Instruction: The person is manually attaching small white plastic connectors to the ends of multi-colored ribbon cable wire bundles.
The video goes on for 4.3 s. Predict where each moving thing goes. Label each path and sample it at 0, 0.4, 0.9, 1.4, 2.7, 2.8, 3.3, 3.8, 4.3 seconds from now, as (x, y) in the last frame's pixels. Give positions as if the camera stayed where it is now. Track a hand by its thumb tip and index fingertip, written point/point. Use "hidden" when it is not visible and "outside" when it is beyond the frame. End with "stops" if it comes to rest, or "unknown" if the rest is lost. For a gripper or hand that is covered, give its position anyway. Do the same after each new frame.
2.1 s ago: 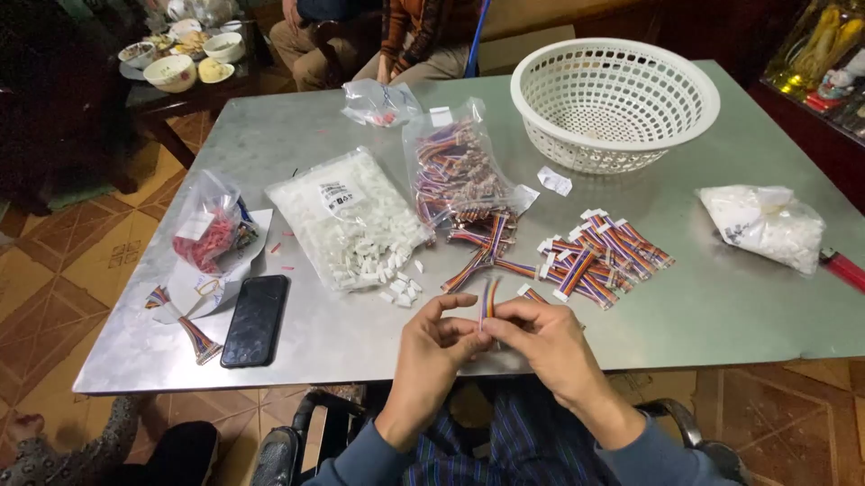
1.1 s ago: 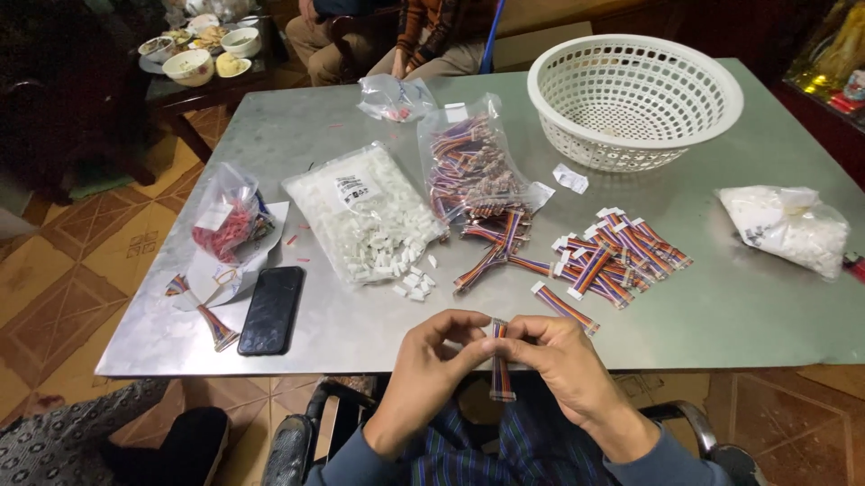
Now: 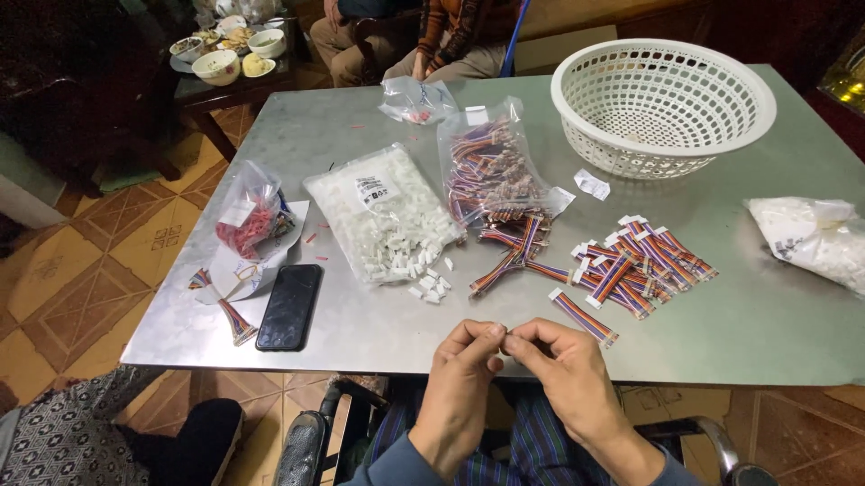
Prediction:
multicolored ribbon cable: (506, 343) (538, 322) (532, 324) (525, 335) (525, 346) stops
left hand: (501, 329)/(493, 340) (456, 272)/(462, 260) (471, 273)/(473, 270) (504, 325)/(509, 314) (503, 343)/(511, 331) (506, 346)/(512, 331) (509, 344)/(514, 332) stops
right hand: (504, 338)/(499, 350) (537, 321)/(534, 332) (532, 322)/(532, 337) (522, 336)/(519, 344) (522, 345)/(524, 363) (523, 345)/(524, 364) (523, 345)/(528, 364) (520, 343)/(524, 364) (519, 344)/(518, 356)

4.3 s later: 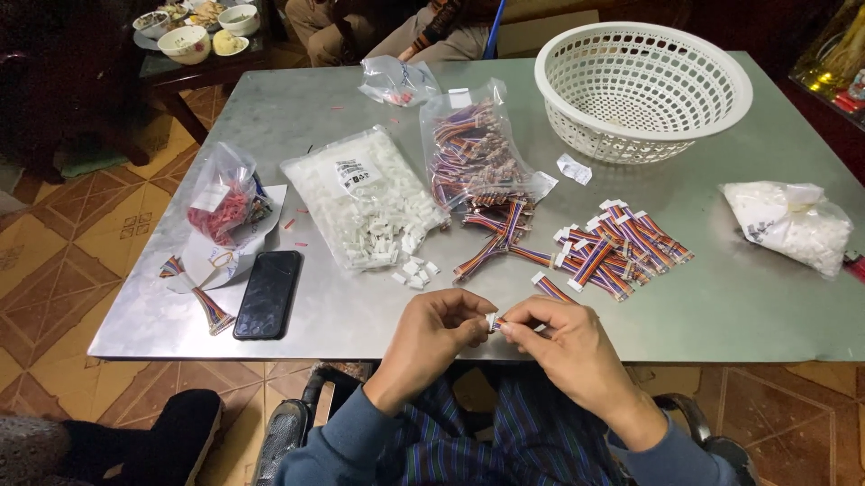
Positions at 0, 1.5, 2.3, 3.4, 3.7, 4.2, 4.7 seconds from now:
multicolored ribbon cable: (506, 325) (506, 324) (497, 325) (495, 320) (499, 320) (578, 285) (587, 284)
small white plastic connector: (491, 321) (492, 321) (492, 317) (486, 312) (491, 313) (566, 275) (574, 269)
multicolored ribbon cable: (531, 255) (531, 255) (531, 255) (531, 255) (531, 255) (533, 236) (535, 218)
left hand: (489, 322)/(493, 316) (488, 321)/(499, 317) (491, 311)/(492, 327) (481, 297)/(484, 324) (486, 301)/(483, 325) (536, 263)/(545, 252) (531, 229)/(537, 218)
right hand: (502, 327)/(501, 340) (502, 328)/(503, 337) (496, 322)/(490, 331) (492, 325)/(493, 340) (493, 323)/(494, 340) (569, 286)/(568, 291) (584, 283)/(578, 287)

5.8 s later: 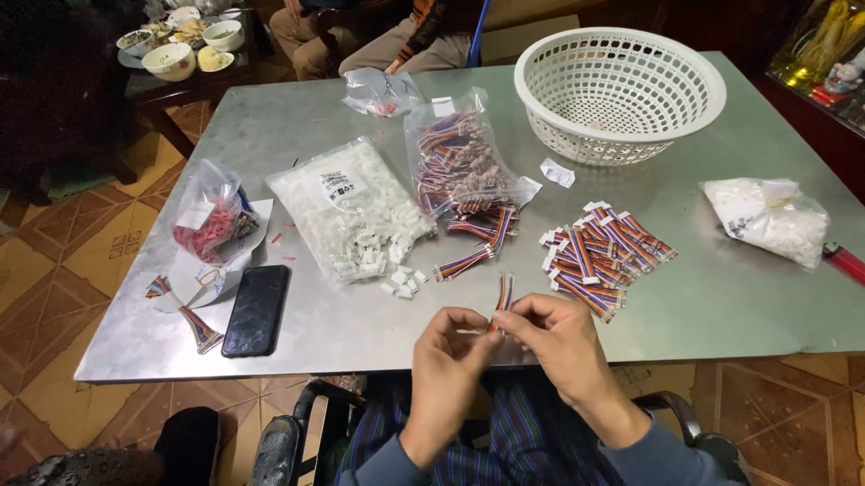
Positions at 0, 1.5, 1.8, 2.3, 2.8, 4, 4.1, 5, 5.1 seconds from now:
multicolored ribbon cable: (501, 305) (486, 355) (485, 380) (501, 379) (477, 335) (497, 322) (496, 322) (496, 328) (496, 331)
left hand: (496, 333)/(484, 326) (477, 348)/(475, 340) (485, 342)/(478, 344) (488, 336)/(481, 344) (474, 318)/(473, 330) (472, 312)/(480, 300) (470, 311)/(478, 303) (479, 322)/(483, 314) (478, 326)/(485, 318)
right hand: (496, 315)/(500, 328) (476, 342)/(490, 356) (474, 359)/(492, 370) (484, 358)/(504, 370) (476, 331)/(471, 338) (498, 325)/(495, 334) (495, 327)/(492, 334) (497, 330)/(499, 346) (496, 331)/(498, 350)

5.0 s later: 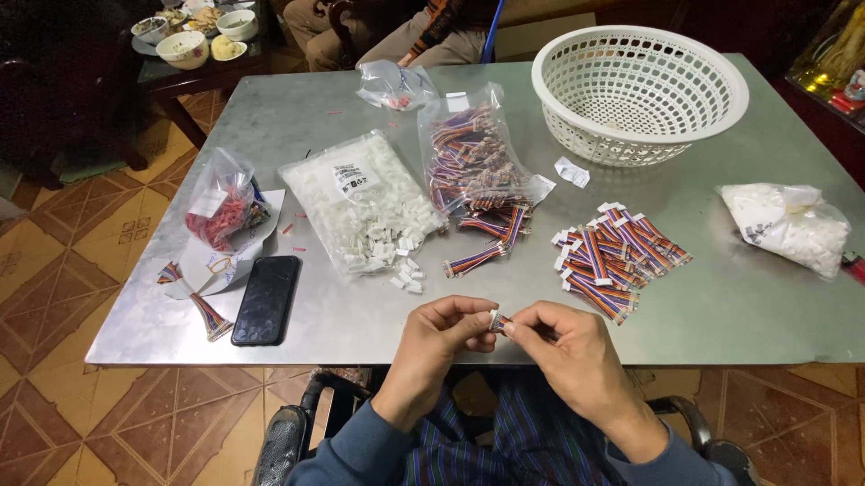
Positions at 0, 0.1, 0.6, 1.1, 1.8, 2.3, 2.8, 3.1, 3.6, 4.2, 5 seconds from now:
left hand: (492, 317)/(496, 310) (491, 321)/(497, 313) (488, 328)/(495, 316) (488, 323)/(495, 316) (490, 323)/(499, 311) (487, 322)/(497, 312) (488, 318)/(497, 308) (489, 312)/(493, 328) (490, 315)/(492, 331) (486, 309)/(480, 335) (483, 304)/(477, 332)
right hand: (509, 326)/(510, 342) (508, 327)/(510, 346) (504, 331)/(504, 347) (504, 328)/(499, 340) (504, 331)/(509, 342) (502, 329)/(506, 338) (498, 329)/(502, 341) (494, 333)/(497, 343) (495, 327)/(492, 336) (489, 336)/(494, 345) (491, 333)/(490, 335)

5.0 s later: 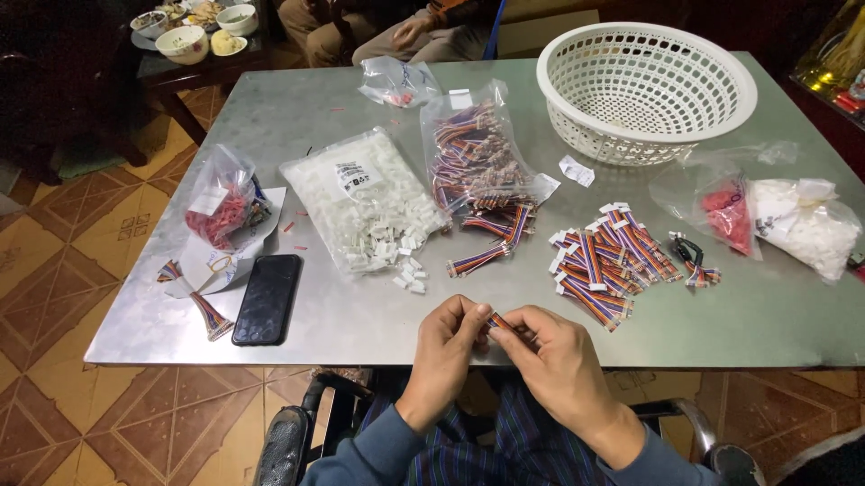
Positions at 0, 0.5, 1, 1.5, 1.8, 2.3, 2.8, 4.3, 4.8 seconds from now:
multicolored ribbon cable: (503, 324) (500, 325) (500, 324) (500, 325) (568, 282) (576, 294) hidden hidden hidden
small white plastic connector: (489, 316) (488, 315) (487, 313) (491, 315) (560, 278) (563, 283) hidden hidden hidden
multicolored ribbon cable: (478, 258) (478, 258) (478, 258) (478, 258) (478, 258) (471, 254) (524, 303) (516, 388) (493, 343)
left hand: (486, 305)/(481, 333) (485, 302)/(480, 331) (482, 301)/(486, 329) (487, 306)/(484, 333) (459, 280)/(470, 254) (457, 265)/(461, 255) (516, 327)/(500, 294) (508, 339)/(494, 353) (489, 326)/(488, 340)
right hand: (495, 334)/(494, 336) (494, 336)/(496, 338) (509, 323)/(501, 340) (496, 332)/(496, 351) (565, 281)/(562, 272) (560, 292)/(560, 282) (506, 325)/(509, 331) (490, 363)/(508, 377) (492, 340)/(486, 346)

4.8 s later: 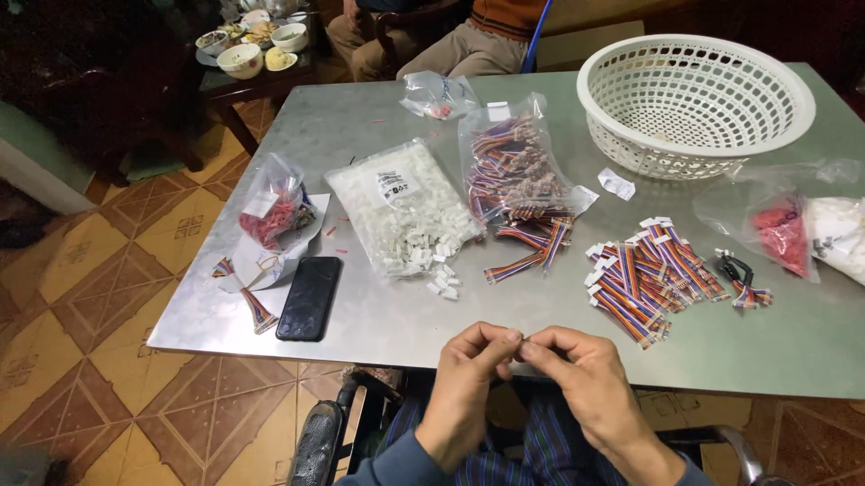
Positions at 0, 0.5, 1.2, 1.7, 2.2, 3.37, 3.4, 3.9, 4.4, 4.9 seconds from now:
multicolored ribbon cable: (522, 350) (548, 334) (550, 336) (548, 336) (547, 344) stops
small white plastic connector: hidden hidden (517, 324) (528, 329) (528, 337) (529, 336) (528, 336) (530, 338) (526, 338) (521, 335)
left hand: (518, 333)/(516, 347) (438, 291)/(433, 290) (520, 331)/(518, 323) (525, 323)/(532, 317) (525, 336)/(534, 327) (525, 333)/(532, 328) (525, 333)/(533, 329) (528, 334)/(533, 329) (520, 335)/(531, 328) (516, 321)/(525, 330)
right hand: (521, 348)/(514, 353) (545, 336)/(541, 346) (544, 337)/(544, 348) (546, 340)/(539, 348) (543, 343)/(549, 365) (540, 339)/(540, 356) (540, 338)/(541, 357) (539, 345)/(540, 360) (532, 345)/(531, 357) (530, 342)/(525, 354)

